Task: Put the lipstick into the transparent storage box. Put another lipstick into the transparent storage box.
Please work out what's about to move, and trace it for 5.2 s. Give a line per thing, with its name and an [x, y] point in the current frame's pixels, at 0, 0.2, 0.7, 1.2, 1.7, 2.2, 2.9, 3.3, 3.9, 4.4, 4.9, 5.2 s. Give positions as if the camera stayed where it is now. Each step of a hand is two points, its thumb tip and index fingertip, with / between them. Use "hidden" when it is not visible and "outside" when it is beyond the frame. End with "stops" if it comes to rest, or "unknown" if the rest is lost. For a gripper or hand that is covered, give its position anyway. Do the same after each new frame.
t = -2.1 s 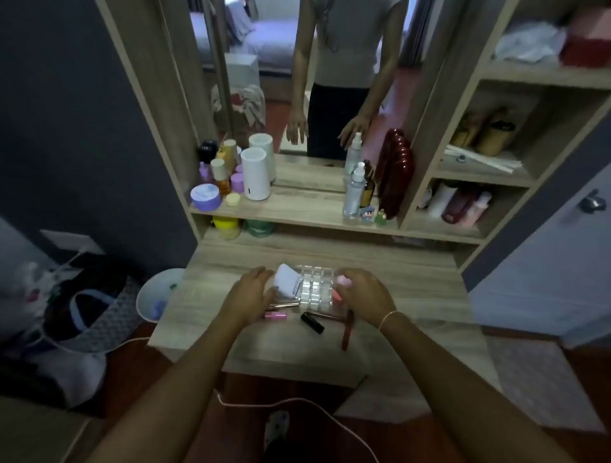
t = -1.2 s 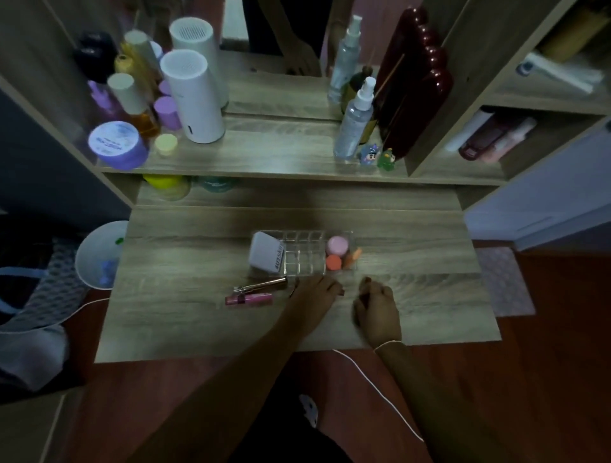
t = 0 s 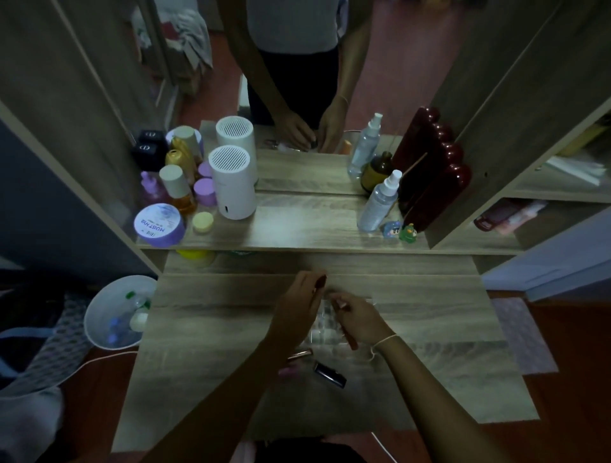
slim brown lipstick with shiny cap: [319, 285] [316, 290] [316, 298] stops
slim reddish-brown lipstick: [345, 325] [337, 307] [334, 303] [335, 295] [335, 300] stops
black lipstick: [329, 374] [329, 374] [329, 374] [329, 374] [329, 374] [329, 374] [331, 372] [359, 363] [360, 320] [351, 306] [346, 300] [345, 301]
gold lipstick: [300, 355] [300, 355] [300, 355] [300, 355] [300, 355] [300, 355] [308, 355] [309, 358] [315, 322] [323, 316] [322, 318] [315, 321]
left hand: [322, 289]/[324, 274] [320, 295]/[321, 281] [322, 304]/[323, 289] [317, 305]/[313, 287] [298, 312]/[294, 301] [279, 373]/[281, 363] [304, 368]/[303, 360] [301, 376]/[299, 363] [319, 320]/[315, 307] [325, 317]/[328, 303] [325, 324]/[325, 308] [311, 334]/[305, 317]
right hand: [338, 307]/[328, 295] [329, 305]/[332, 297] [333, 306]/[332, 296] [328, 299]/[332, 287] [332, 306]/[344, 284] [340, 356]/[341, 357] [331, 382]/[328, 359] [354, 372]/[360, 360] [352, 324]/[365, 314] [349, 312]/[354, 301] [347, 308]/[349, 295] [351, 309]/[346, 294]

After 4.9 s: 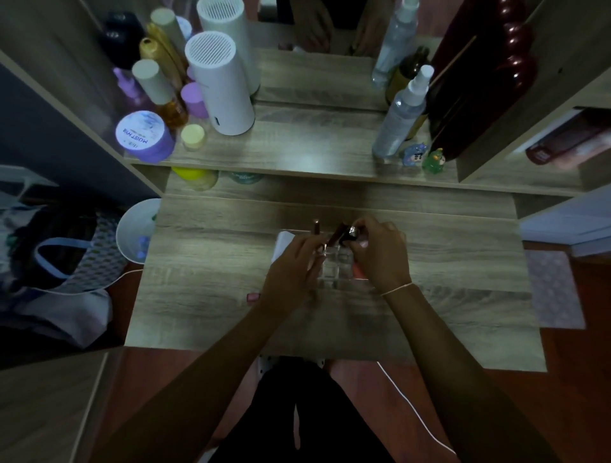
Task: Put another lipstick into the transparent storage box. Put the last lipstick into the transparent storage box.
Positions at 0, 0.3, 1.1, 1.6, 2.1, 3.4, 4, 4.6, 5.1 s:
pink lipstick: [253, 298] [253, 298] [253, 298] [247, 306] [322, 287] [338, 252] stops
left hand: [322, 257]/[323, 240] [305, 266]/[300, 248] [241, 287]/[243, 269] [234, 298]/[228, 275] [263, 304]/[257, 275] [283, 309]/[269, 277] [306, 220]/[308, 209] [322, 224]/[323, 218] [313, 221]/[315, 217]
right hand: [350, 243]/[354, 230] [354, 245]/[350, 228] [333, 269]/[334, 265] [270, 305]/[268, 298] [326, 291]/[331, 287] [331, 267]/[343, 254] [350, 222]/[351, 219] [337, 228]/[337, 224] [340, 229]/[339, 222]

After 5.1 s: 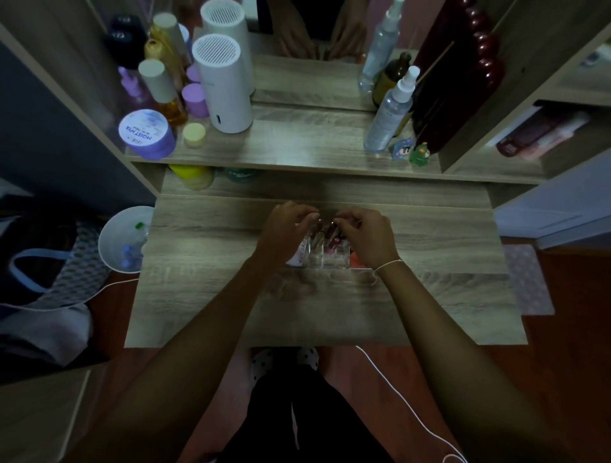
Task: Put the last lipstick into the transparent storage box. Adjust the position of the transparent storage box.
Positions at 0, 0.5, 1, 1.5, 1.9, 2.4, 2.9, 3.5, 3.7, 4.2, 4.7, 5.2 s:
transparent storage box: [327, 249] [328, 248] [330, 247] [328, 248] [328, 248] [328, 248] [345, 250] [397, 248] [411, 243] [425, 227] [425, 222] [426, 220]
left hand: [313, 212]/[315, 209] [294, 259]/[287, 220] [298, 267]/[284, 222] [294, 280]/[268, 237] [295, 288]/[278, 252] [292, 288]/[277, 252] [296, 271]/[295, 254] [350, 265]/[348, 252] [365, 260]/[360, 252] [388, 242]/[381, 236] [389, 240]/[382, 231] [386, 263]/[374, 235]
right hand: [339, 218]/[337, 213] [368, 240]/[367, 230] [366, 279]/[380, 257] [361, 286]/[383, 255] [357, 293]/[384, 259] [360, 283]/[382, 258] [386, 278]/[397, 268] [438, 273]/[447, 266] [455, 267]/[463, 260] [467, 255]/[478, 240] [466, 248]/[481, 233] [454, 260]/[469, 251]

